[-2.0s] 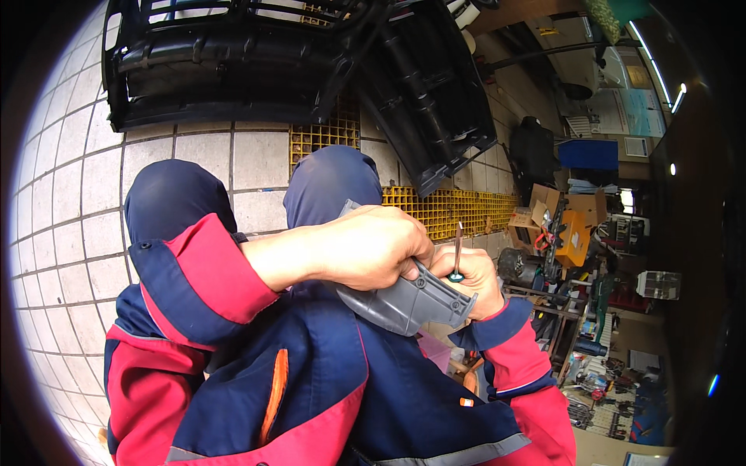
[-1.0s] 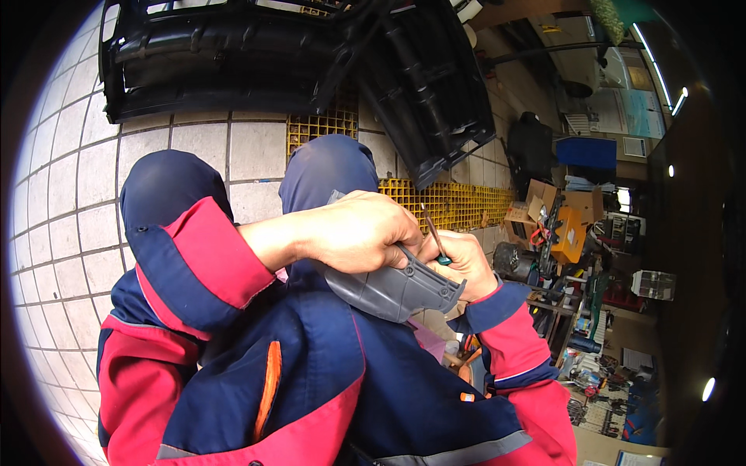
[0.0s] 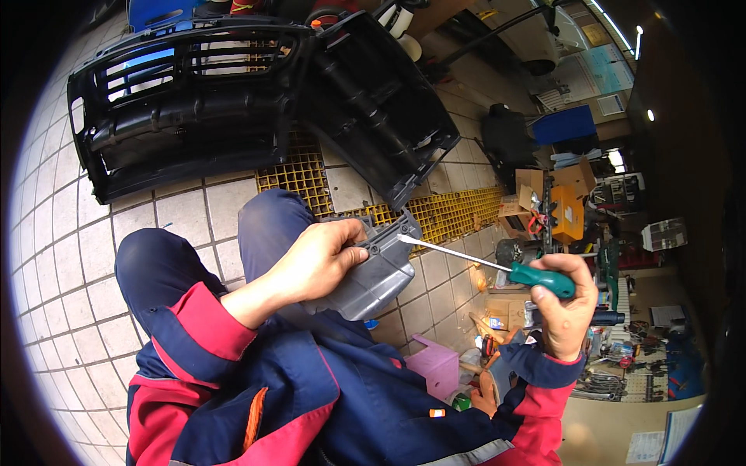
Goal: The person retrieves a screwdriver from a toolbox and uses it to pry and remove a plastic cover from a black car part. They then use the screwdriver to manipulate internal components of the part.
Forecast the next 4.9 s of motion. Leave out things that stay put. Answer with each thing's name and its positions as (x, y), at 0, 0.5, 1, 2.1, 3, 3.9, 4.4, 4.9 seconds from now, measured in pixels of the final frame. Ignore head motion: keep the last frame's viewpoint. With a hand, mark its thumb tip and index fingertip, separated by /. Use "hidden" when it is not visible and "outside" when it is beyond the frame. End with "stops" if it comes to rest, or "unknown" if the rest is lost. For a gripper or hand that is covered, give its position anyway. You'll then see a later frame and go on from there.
green-handled flathead screwdriver: (501, 268) (506, 245) (474, 246) (453, 259) (450, 272) (429, 301) (397, 330) (409, 327)
left hand: (364, 256)/(358, 250) (367, 255)/(363, 254) (370, 255)/(364, 254) (364, 254)/(356, 252) (363, 251)/(354, 253) (362, 262)/(350, 261) (359, 263)/(346, 259) (389, 274)/(353, 266)
right hand: (534, 288)/(548, 258) (581, 231)/(562, 205) (556, 240)/(530, 236) (507, 255)/(507, 248) (515, 302)/(509, 275) (454, 355)/(469, 332) (377, 395)/(403, 385) (394, 397)/(419, 384)

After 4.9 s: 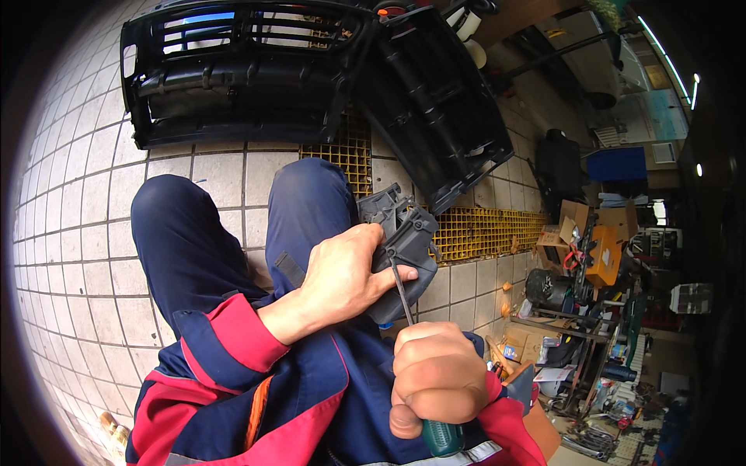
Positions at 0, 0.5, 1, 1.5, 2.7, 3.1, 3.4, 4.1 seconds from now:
green-handled flathead screwdriver: (415, 333) (544, 288) (518, 229) (518, 172) (581, 185) (595, 210) (606, 328) (604, 311)
gray plastic grille shutter assembly: (396, 254) (404, 252) (449, 242) (455, 206) (419, 183) (421, 206) (400, 229) (411, 224)
left hand: (411, 272)/(374, 255) (410, 264)/(382, 258) (449, 247)/(455, 232) (438, 171)/(463, 158) (403, 142)/(401, 134) (390, 153)/(386, 149) (368, 187)/(364, 171) (310, 158)/(313, 141)
right hand: (376, 409)/(408, 402) (537, 262)/(541, 265) (485, 231)/(493, 223) (487, 186)/(490, 176) (554, 215)/(553, 192) (572, 234)/(570, 212) (581, 345)/(568, 346) (595, 326)/(596, 316)

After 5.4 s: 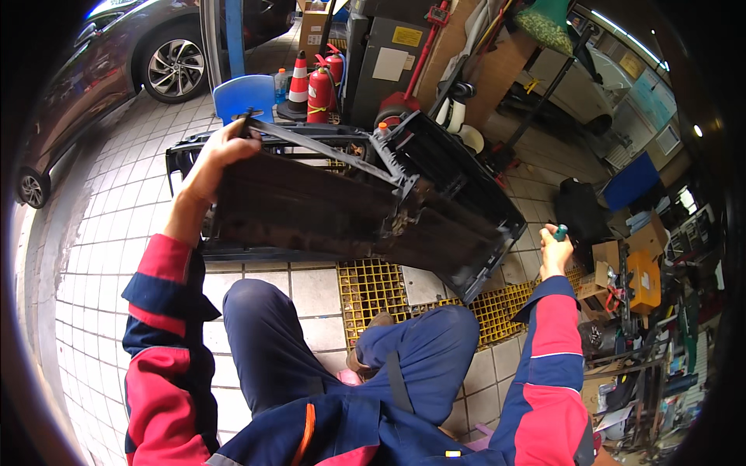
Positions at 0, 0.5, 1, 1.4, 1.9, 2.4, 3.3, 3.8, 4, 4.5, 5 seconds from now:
green-handled flathead screwdriver: (558, 234) (396, 267) (381, 305) (441, 304) (432, 318) (434, 320) (407, 311) (398, 301) (439, 293) (393, 309) (353, 335)
gray plastic grille shutter assembly: (367, 221) (340, 284) (326, 268) (351, 275) (365, 292) (364, 293) (359, 290) (357, 290) (355, 289) (357, 286) (362, 285)
left hand: (258, 142)/(264, 136) (350, 274)/(355, 236) (344, 320)/(336, 297) (348, 324)/(356, 310) (355, 344)/(362, 328) (353, 343)/(362, 328) (343, 345)/(356, 331) (338, 338)/(344, 329) (338, 334)/(345, 323) (342, 331)/(346, 323) (356, 334)/(359, 323)
right hand: (541, 231)/(546, 227) (364, 276)/(365, 261) (353, 309)/(361, 301) (433, 290)/(439, 288) (521, 316)/(494, 295) (512, 316)/(490, 303) (479, 287)/(452, 288) (454, 275)/(439, 271) (525, 245)/(495, 250) (448, 286)/(441, 284) (308, 343)/(347, 324)

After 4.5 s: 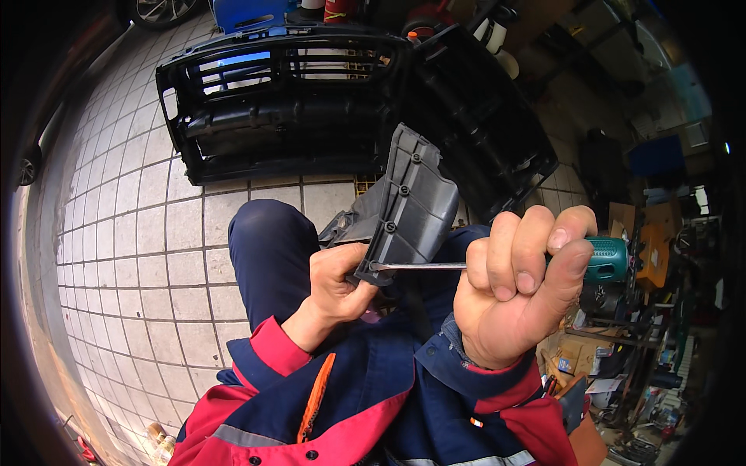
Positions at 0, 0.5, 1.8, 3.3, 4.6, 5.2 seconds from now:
green-handled flathead screwdriver: (495, 264) (474, 325) (424, 251) (495, 212) (472, 211) (535, 210)
gray plastic grille shutter assembly: (399, 210) (404, 208) (378, 197) (440, 142) (430, 153) (488, 154)
black plastic slat with gray linkage: hidden hidden hidden (359, 266) (323, 229) (340, 235)
left hand: (378, 267)/(383, 256) (393, 270)/(398, 256) (380, 259)/(386, 245) (364, 236)/(360, 230) (339, 192)/(341, 188) (344, 197)/(333, 202)
right hand: (591, 250)/(560, 237) (391, 339)/(457, 301) (395, 225)/(398, 244) (484, 164)/(481, 189) (463, 171)/(461, 182) (542, 168)/(540, 188)

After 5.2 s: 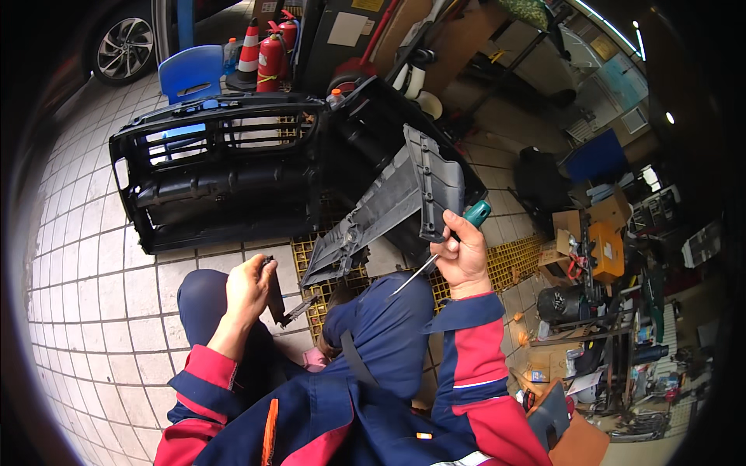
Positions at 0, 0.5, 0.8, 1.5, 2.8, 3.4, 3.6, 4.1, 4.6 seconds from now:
green-handled flathead screwdriver: (443, 249) (554, 269) (603, 313) (595, 353) (430, 275) (454, 280) (453, 290) (444, 297) (427, 316)
gray plastic grille shutter assembly: (390, 207) (502, 216) (566, 261) (569, 314) (345, 220) (339, 248) (342, 251) (357, 258) (391, 270)
black plastic slat with gray linkage: (275, 297) (286, 233) (365, 221) (409, 284) hidden hidden hidden hidden hidden
left hand: (273, 263)/(266, 268) (234, 200)/(244, 202) (314, 196)/(321, 197) (387, 242)/(383, 244) (399, 242)/(395, 201) (402, 267)/(388, 204) (414, 272)/(401, 210) (415, 284)/(414, 258) (385, 291)/(385, 271)
right hand: (445, 208)/(445, 228) (578, 233)/(578, 249) (628, 279)/(625, 289) (619, 326)/(616, 329) (432, 243)/(431, 259) (435, 267)/(438, 261) (420, 292)/(449, 254) (417, 290)/(439, 262) (432, 281)/(434, 279)

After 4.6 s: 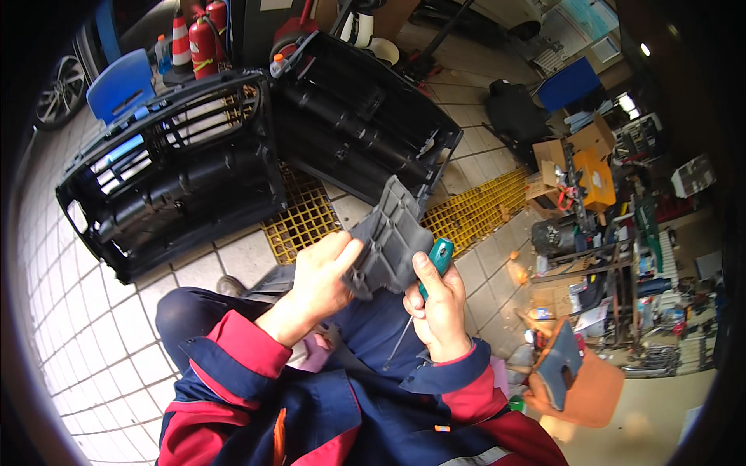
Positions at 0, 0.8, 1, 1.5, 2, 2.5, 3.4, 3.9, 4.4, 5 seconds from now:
green-handled flathead screwdriver: (420, 297) (429, 279) (409, 202) (338, 174) (310, 178) (312, 184) (331, 208) (363, 366) (350, 378) (368, 353)
gray plastic grille shutter assembly: (367, 250) (279, 203) (272, 203) (282, 203) (282, 201) (286, 212) (286, 217) (305, 295) (299, 302) (270, 277)
left hand: (367, 275)/(360, 254) (293, 165)/(293, 155) (283, 135)/(284, 123) (289, 130)/(293, 121) (293, 134)/(293, 121) (298, 146)/(296, 136) (296, 160)/(296, 153) (316, 301)/(301, 274) (309, 308)/(295, 278) (282, 283)/(267, 264)
right hand: (418, 256)/(420, 251) (474, 238)/(460, 225) (476, 220)/(476, 204) (364, 204)/(368, 190) (344, 207)/(318, 178) (354, 206)/(327, 174) (362, 244)/(355, 203) (368, 381)/(354, 347) (357, 398)/(340, 358) (376, 379)/(364, 341)

